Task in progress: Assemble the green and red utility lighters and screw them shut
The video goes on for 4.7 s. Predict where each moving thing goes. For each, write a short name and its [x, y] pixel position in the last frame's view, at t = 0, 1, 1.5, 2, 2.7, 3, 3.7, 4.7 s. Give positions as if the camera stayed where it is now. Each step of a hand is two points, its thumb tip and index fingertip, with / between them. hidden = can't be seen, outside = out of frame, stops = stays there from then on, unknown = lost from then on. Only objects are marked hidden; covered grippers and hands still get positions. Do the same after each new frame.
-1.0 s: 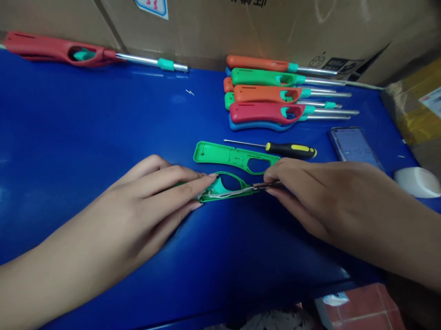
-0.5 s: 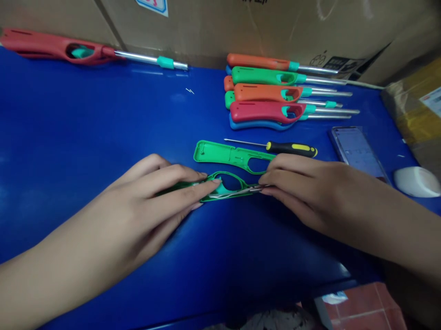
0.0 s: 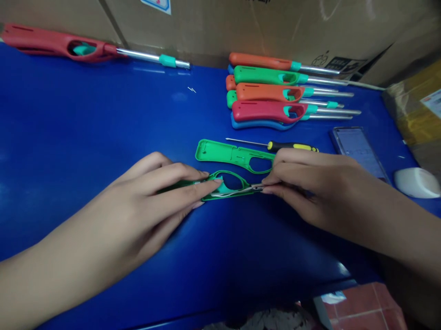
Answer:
green utility lighter: [220, 188] [221, 187] [221, 187] [221, 189] [221, 187] [219, 186] [219, 188] [221, 198]
left hand: [196, 204]/[227, 188] [196, 204]/[226, 187] [198, 205]/[226, 185] [199, 205]/[225, 184] [203, 205]/[216, 196] [201, 204]/[217, 192] [199, 203]/[219, 193] [200, 199]/[215, 179]

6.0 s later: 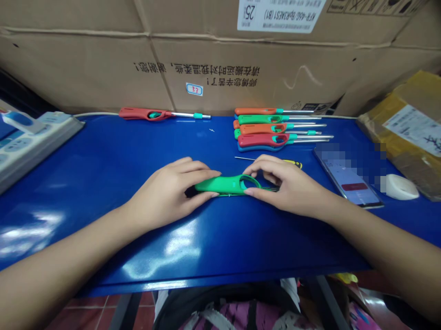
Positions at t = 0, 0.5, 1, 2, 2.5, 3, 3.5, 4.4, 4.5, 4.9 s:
green utility lighter: [227, 192] [228, 191] [228, 193] [230, 187] [225, 186] [228, 185] [230, 186] [234, 198] stops
black and yellow screwdriver: [284, 162] [284, 162] [284, 162] [284, 162] [284, 162] [284, 162] [272, 163] [254, 163] [248, 162] [230, 153]
left hand: [217, 194]/[224, 177] [217, 197]/[223, 184] [217, 201]/[220, 188] [211, 194]/[213, 185] [221, 176]/[213, 198] [225, 193]/[230, 186] [225, 192]/[226, 183] [215, 205]/[224, 192] [217, 206]/[222, 193] [219, 210]/[221, 193]
right hand: [247, 189]/[245, 177] [248, 195]/[239, 182] [245, 198]/[241, 182] [252, 188]/[256, 187] [249, 197]/[237, 175] [252, 187]/[245, 187] [247, 190]/[240, 178] [260, 171]/[256, 166] [252, 170]/[250, 166] [232, 161]/[234, 161]

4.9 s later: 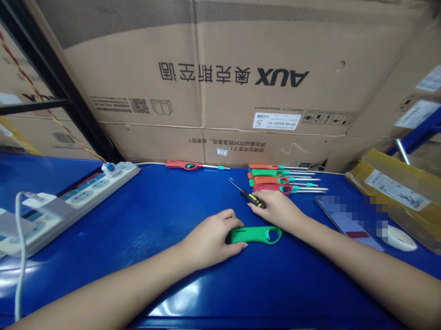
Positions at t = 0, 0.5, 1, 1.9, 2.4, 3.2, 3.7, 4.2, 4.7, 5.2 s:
green utility lighter: [255, 235] [259, 237] [269, 235] [270, 234] [270, 234] [270, 234] [270, 235] [267, 236] stops
black and yellow screwdriver: [250, 197] [259, 190] [290, 192] [282, 199] [281, 199] [283, 208] [287, 212] [285, 217] stops
small silver screw: hidden [230, 188] [259, 219] [248, 228] [247, 227] [248, 228] [252, 235] stops
left hand: [245, 246]/[246, 231] [241, 249]/[247, 239] [255, 250]/[255, 233] [250, 232]/[251, 233] [249, 231]/[250, 232] [247, 233]/[248, 235] [259, 254]/[255, 230] [251, 247]/[256, 231] stops
right hand: [251, 204]/[253, 204] [261, 194]/[259, 192] [299, 172]/[293, 183] [293, 178]/[285, 191] [292, 180]/[286, 190] [291, 198]/[284, 198] [296, 202]/[287, 202] [293, 214]/[286, 208] [291, 216]/[284, 208] [289, 218]/[284, 209]

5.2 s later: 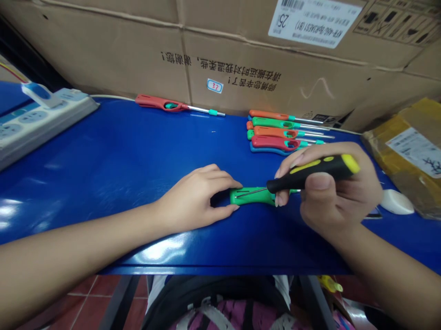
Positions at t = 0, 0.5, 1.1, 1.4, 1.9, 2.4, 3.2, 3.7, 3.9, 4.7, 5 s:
black and yellow screwdriver: [295, 178] [293, 180] [308, 163] [311, 167] [312, 166] [306, 171] [297, 176] [295, 178] [296, 178] [291, 170] [268, 160]
left hand: [237, 205]/[244, 190] [238, 206]/[245, 191] [240, 194]/[240, 195] [239, 195]/[241, 197] [238, 194]/[240, 196] [238, 195]/[239, 198] [238, 206]/[244, 190] stops
right hand: [302, 177]/[299, 163] [300, 178]/[294, 169] [341, 143]/[323, 143] [347, 146]/[326, 146] [347, 148]/[327, 148] [328, 164]/[316, 153] [304, 173]/[297, 165] [299, 175]/[296, 168] [298, 176]/[293, 169] [281, 170]/[293, 135] [274, 172]/[243, 127]

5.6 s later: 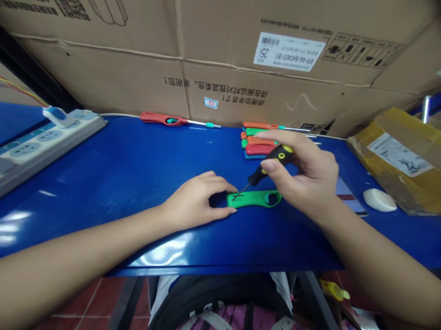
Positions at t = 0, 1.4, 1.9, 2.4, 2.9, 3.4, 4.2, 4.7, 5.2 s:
black and yellow screwdriver: [265, 168] hidden hidden hidden [283, 173] [266, 167] [273, 173] [271, 167] [269, 169]

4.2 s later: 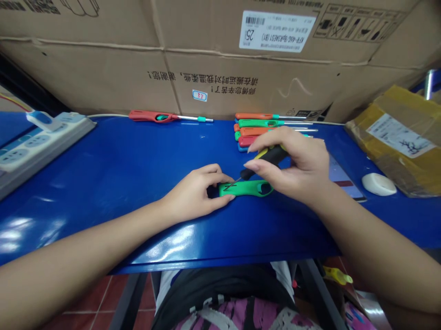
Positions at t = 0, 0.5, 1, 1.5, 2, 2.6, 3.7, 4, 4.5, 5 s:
green utility lighter: [246, 188] [247, 188] [245, 188] [246, 188] [246, 188] [233, 188] [241, 189] [245, 189] [245, 189] [240, 189]
black and yellow screwdriver: [258, 162] [255, 157] [253, 159] [258, 157] [259, 158] [260, 166] [263, 182] [272, 171] [258, 163] [254, 167]
left hand: [233, 196]/[237, 184] [232, 196]/[236, 184] [232, 195]/[233, 186] [236, 194]/[234, 186] [237, 193]/[230, 185] [237, 195]/[227, 186] [237, 193]/[228, 189] [238, 195]/[227, 189] [238, 195]/[228, 190] [237, 195]/[224, 193]
right hand: [250, 163]/[244, 148] [259, 153]/[241, 121] [254, 163]/[233, 126] [262, 155]/[238, 128] [250, 160]/[233, 130] [271, 156]/[230, 130] [273, 188]/[230, 158] [262, 178]/[243, 148] [259, 165]/[232, 131] [248, 174]/[227, 150]

